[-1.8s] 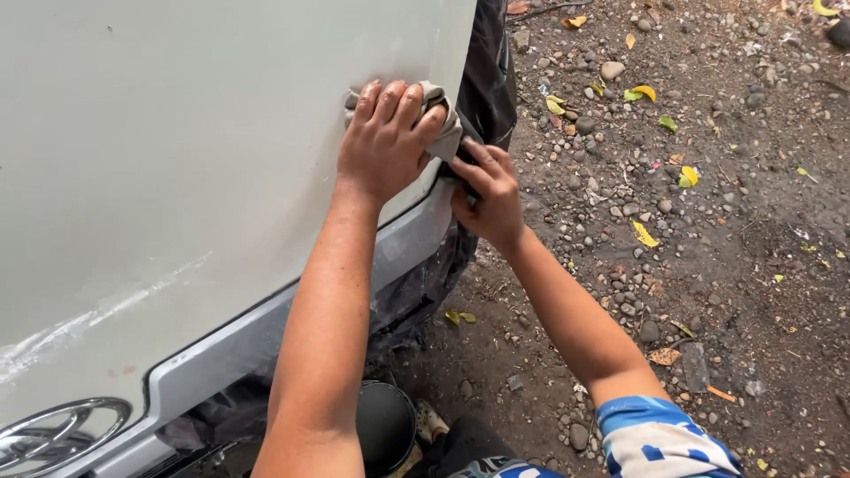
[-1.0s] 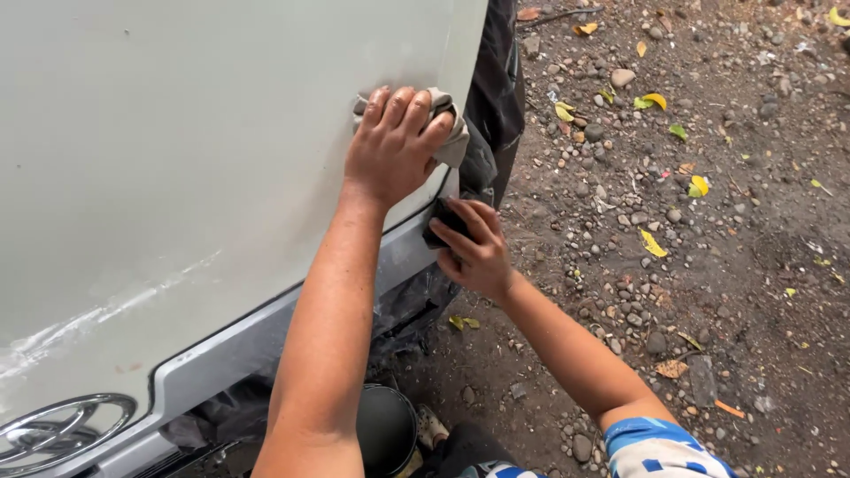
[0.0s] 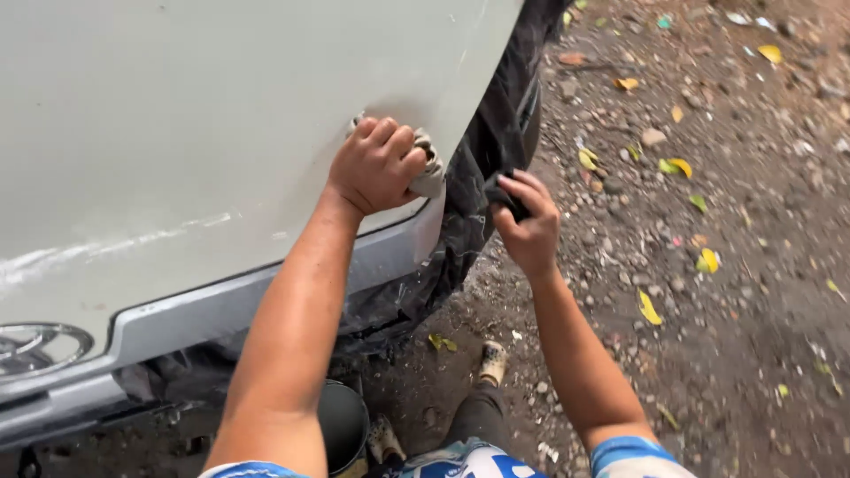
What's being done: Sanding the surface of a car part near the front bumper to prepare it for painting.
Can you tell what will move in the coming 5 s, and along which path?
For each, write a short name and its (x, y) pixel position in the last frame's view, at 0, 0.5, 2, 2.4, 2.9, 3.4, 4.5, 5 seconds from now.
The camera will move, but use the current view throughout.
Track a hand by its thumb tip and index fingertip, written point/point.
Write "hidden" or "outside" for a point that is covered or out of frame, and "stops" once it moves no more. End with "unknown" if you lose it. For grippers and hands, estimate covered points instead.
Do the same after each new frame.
crumpled grey rag: (417, 159) (500, 132) (403, 132) (398, 133) (401, 132) (401, 129) (619, 120) (639, 199)
black sanding block: (507, 195) (539, 195) (511, 213) (521, 206) (547, 189) (508, 220) (650, 117) (668, 207)
left hand: (421, 173)/(412, 157) (493, 131)/(486, 133) (415, 139)/(384, 139) (409, 137)/(379, 137) (413, 134)/(382, 136) (413, 135)/(382, 132) (664, 126)/(608, 112) (682, 205)/(636, 197)
right hand: (502, 204)/(506, 178) (539, 212)/(538, 178) (538, 208)/(513, 206) (544, 202)/(518, 199) (560, 195)/(537, 189) (530, 214)/(508, 213) (660, 128)/(669, 94) (651, 151)/(593, 202)

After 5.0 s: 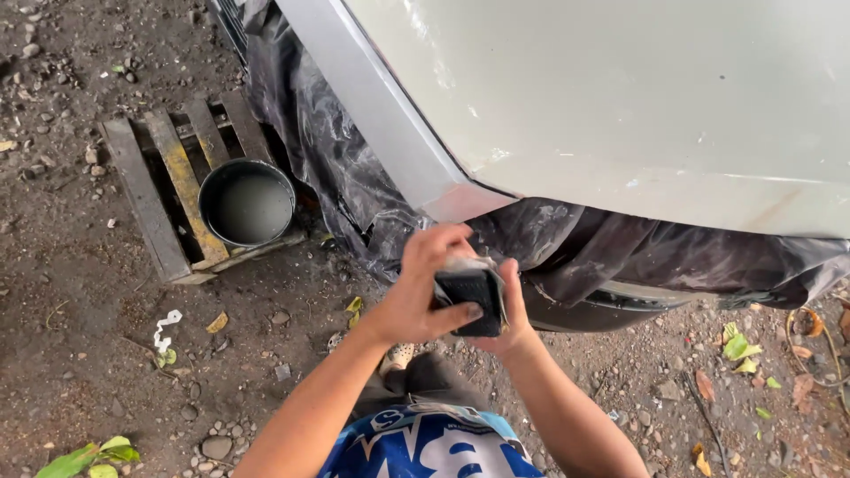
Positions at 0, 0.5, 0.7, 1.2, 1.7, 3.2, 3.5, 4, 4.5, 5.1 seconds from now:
crumpled grey rag: (467, 266) (493, 266) (514, 264) (572, 131) (585, 145) stops
black sanding block: (470, 303) (465, 282) (473, 288) (488, 205) (482, 202) (511, 218) (501, 211) (498, 207) (500, 213) (489, 208)
left hand: (474, 307)/(463, 243) (475, 302)/(451, 280) (480, 297)/(456, 280) (507, 228)/(501, 190) (505, 225)/(502, 193) (530, 233)/(528, 201) (534, 232)/(530, 200) (528, 227)/(524, 195) (528, 233)/(524, 198) (505, 226)/(497, 196)
right hand: (518, 260)/(455, 240) (481, 264)/(471, 241) (500, 273)/(492, 249) (577, 150)/(556, 136) (594, 166)/(557, 153) stops

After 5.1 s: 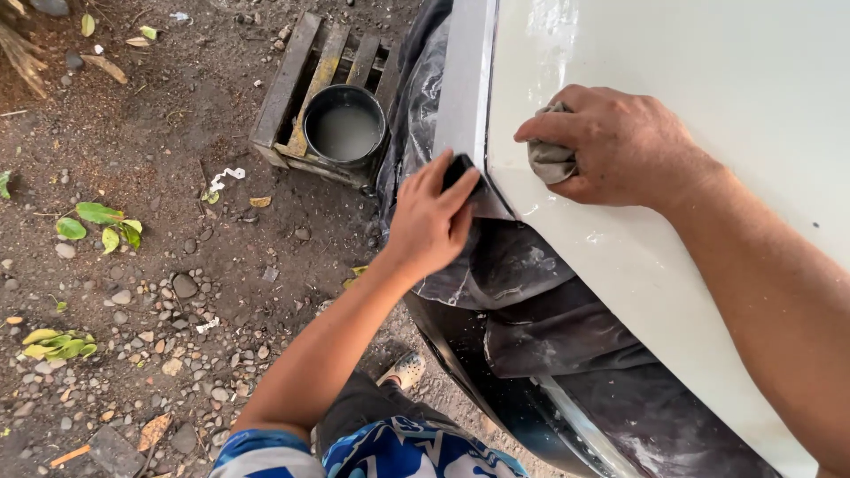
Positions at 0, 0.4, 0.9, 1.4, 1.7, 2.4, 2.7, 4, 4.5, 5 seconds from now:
crumpled grey rag: (552, 150) (550, 148) (552, 149) (550, 144) (551, 144) (549, 146) (548, 144) (563, 165) (551, 172) (551, 169)
black sanding block: (460, 174) (461, 147) (454, 148) (463, 170) (467, 177) (457, 170) (461, 178) (469, 196) (464, 189) (434, 167)
left hand: (466, 203)/(471, 166) (465, 187)/(481, 157) (460, 188)/(473, 156) (463, 198)/(482, 165) (469, 205)/(486, 175) (469, 205)/(481, 172) (468, 210)/(478, 172) (484, 217)/(479, 180) (462, 200)/(456, 163) (461, 187)/(449, 156)
right hand: (556, 180)/(527, 136) (550, 178)/(521, 134) (553, 179)/(521, 133) (552, 173)/(522, 129) (552, 173)/(522, 129) (552, 173)/(523, 127) (552, 171)/(521, 126) (561, 167)/(550, 155) (554, 176)/(537, 143) (553, 175)/(534, 140)

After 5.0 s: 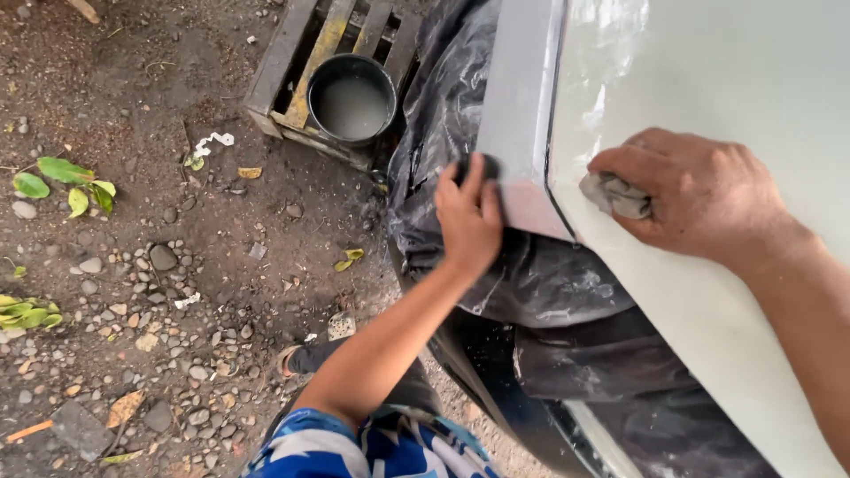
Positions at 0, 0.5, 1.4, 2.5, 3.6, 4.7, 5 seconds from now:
crumpled grey rag: (618, 194) (612, 199) (610, 201) (607, 192) (605, 188) (600, 190) (595, 184)
black sanding block: (474, 173) (471, 170) (498, 168) (503, 139) (490, 161) (507, 201) (495, 169)
left hand: (501, 196)/(491, 162) (490, 193)/(491, 158) (501, 194)/(510, 155) (494, 184)/(521, 147) (496, 177)/(492, 145) (499, 211)/(496, 170) (500, 192)/(500, 153)
right hand: (619, 200)/(603, 161) (613, 207)/(594, 163) (612, 207)/(592, 160) (606, 208)/(583, 159) (606, 198)/(581, 149) (597, 195)/(575, 148) (596, 200)/(568, 150)

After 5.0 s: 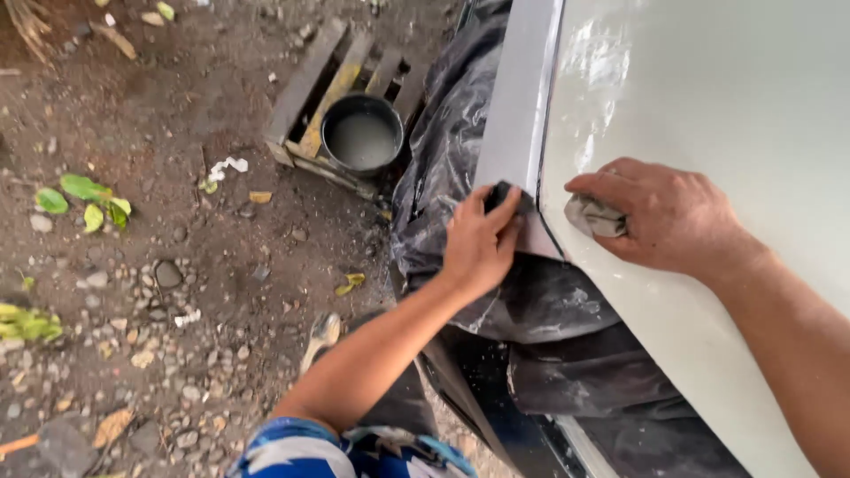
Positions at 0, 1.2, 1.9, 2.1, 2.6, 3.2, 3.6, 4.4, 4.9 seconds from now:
crumpled grey rag: (596, 216) (598, 244) (633, 232) (630, 236) (638, 231) (641, 231) (643, 225) (629, 239) (635, 246)
black sanding block: (505, 200) (499, 217) (523, 272) (519, 248) (524, 255) (495, 246) (454, 215) (542, 277) (581, 253)
left hand: (509, 222)/(510, 186) (516, 241)/(505, 210) (526, 297)/(533, 260) (529, 286)/(535, 251) (527, 287)/(541, 252) (517, 270)/(513, 241) (465, 227)/(455, 204) (538, 303)/(533, 268) (574, 240)/(553, 195)
right hand: (598, 231)/(573, 184) (596, 266)/(584, 235) (633, 245)/(629, 215) (634, 247)/(627, 218) (632, 247)/(626, 221) (637, 246)/(625, 216) (638, 242)/(628, 210) (632, 251)/(619, 220) (625, 271)/(603, 220)

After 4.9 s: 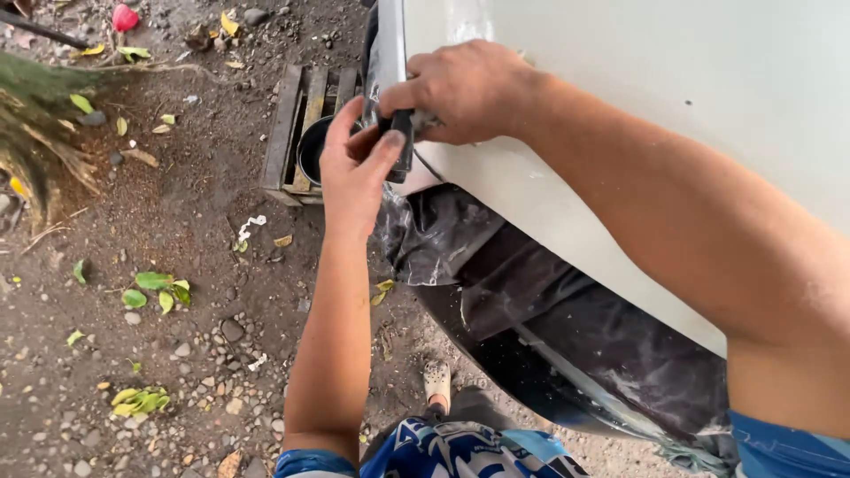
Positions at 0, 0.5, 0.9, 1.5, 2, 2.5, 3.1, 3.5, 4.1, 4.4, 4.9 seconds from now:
crumpled grey rag: (425, 117) (422, 98) (422, 110) (423, 140) (422, 131) (427, 140) (392, 139) (412, 118) (412, 103) (411, 115) (412, 123)
black sanding block: (397, 143) (391, 120) (395, 134) (392, 153) (380, 178) (402, 188) (391, 165) (398, 164) (414, 176) (411, 180) (407, 178)
left hand: (383, 134)/(369, 107) (438, 206)/(398, 174) (383, 193)/(375, 174) (403, 172)/(378, 138) (403, 194)/(382, 170) (400, 189)/(380, 167) (405, 176)/(384, 150) (411, 183)/(388, 158) (414, 194)/(387, 162) stops
right hand: (428, 142)/(386, 105) (420, 120)/(398, 86) (420, 129)/(396, 96) (431, 150)/(378, 125) (418, 144)/(371, 107) (451, 153)/(420, 138) (404, 144)/(398, 126) (425, 111)/(420, 100) (431, 115)/(412, 94) (430, 124)/(411, 106) (431, 130)/(407, 108)

